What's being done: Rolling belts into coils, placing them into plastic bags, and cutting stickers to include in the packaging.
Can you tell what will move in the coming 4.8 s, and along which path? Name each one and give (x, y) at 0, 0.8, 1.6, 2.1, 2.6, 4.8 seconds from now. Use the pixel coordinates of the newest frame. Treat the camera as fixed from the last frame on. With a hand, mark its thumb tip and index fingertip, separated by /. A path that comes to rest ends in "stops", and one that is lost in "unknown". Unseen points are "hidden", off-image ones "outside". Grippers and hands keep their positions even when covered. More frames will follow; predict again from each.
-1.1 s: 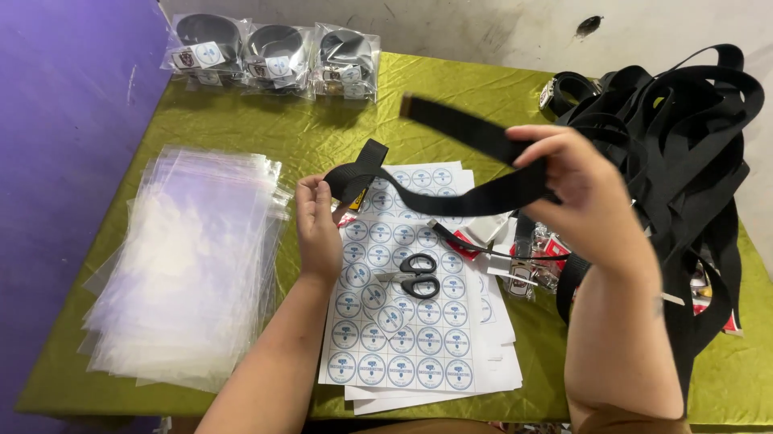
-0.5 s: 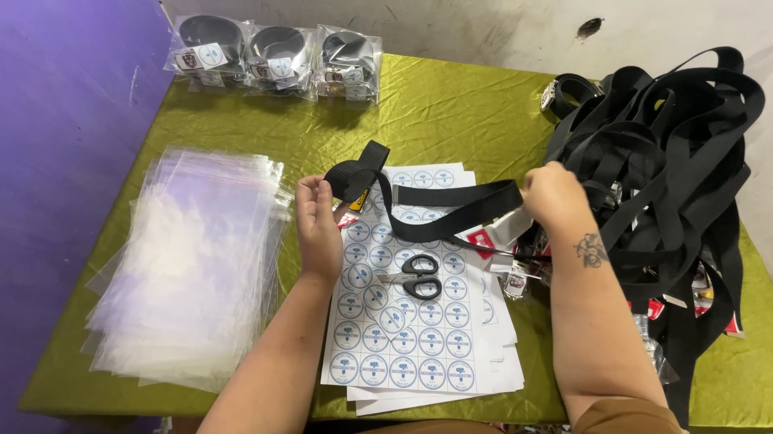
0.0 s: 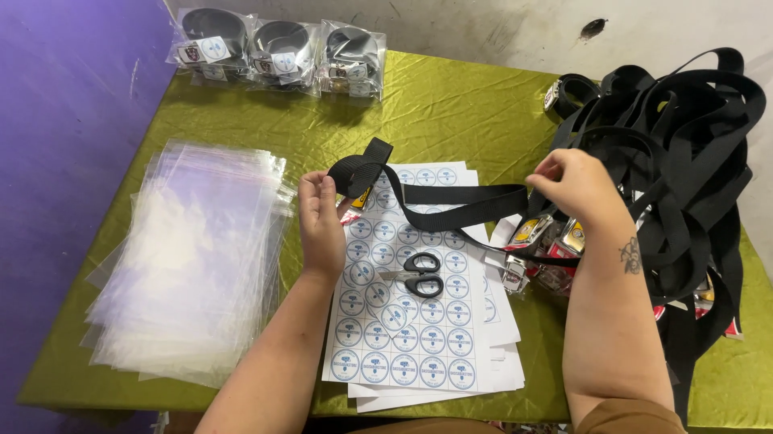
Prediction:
black webbing belt with yellow buckle: (441, 221) (450, 192) (443, 204) (442, 205) (446, 206) (432, 192)
white paper strip: (504, 233) (504, 233) (558, 200) (581, 185) (521, 339) (496, 343)
black belt with wrapped yellow buckle: (531, 230) (592, 174) (598, 190) stops
left hand: (323, 181)/(335, 181) (327, 183)/(336, 184) (328, 181)/(340, 183) (332, 183)/(341, 183) (332, 185)/(342, 186) outside
right hand: (532, 186)/(539, 182) (598, 200)/(594, 193) (518, 222)/(545, 186) (600, 196)/(600, 183) (587, 232)/(573, 231) (487, 210)/(485, 194)

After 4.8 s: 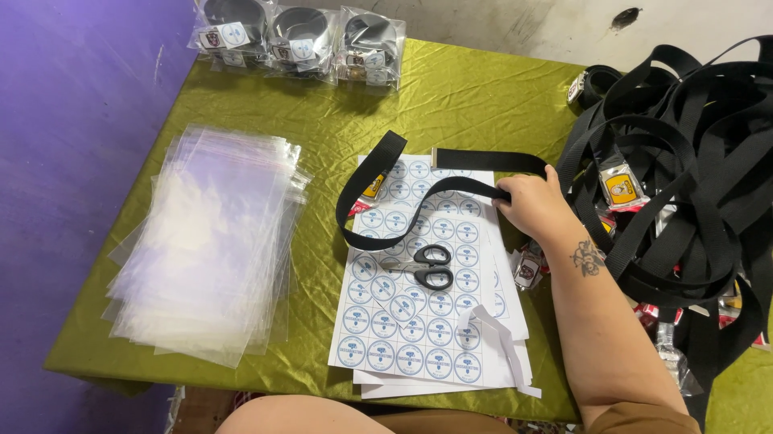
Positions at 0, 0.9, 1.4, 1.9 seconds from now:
black webbing belt with yellow buckle: (444, 184) (443, 192) (442, 199) (440, 202)
left hand: outside (360, 174)/(346, 186) (353, 181)/(347, 181) (353, 189)/(357, 169)
right hand: (501, 204)/(500, 188) (462, 159)/(458, 143) (448, 170)/(438, 155) (436, 175)/(432, 159)

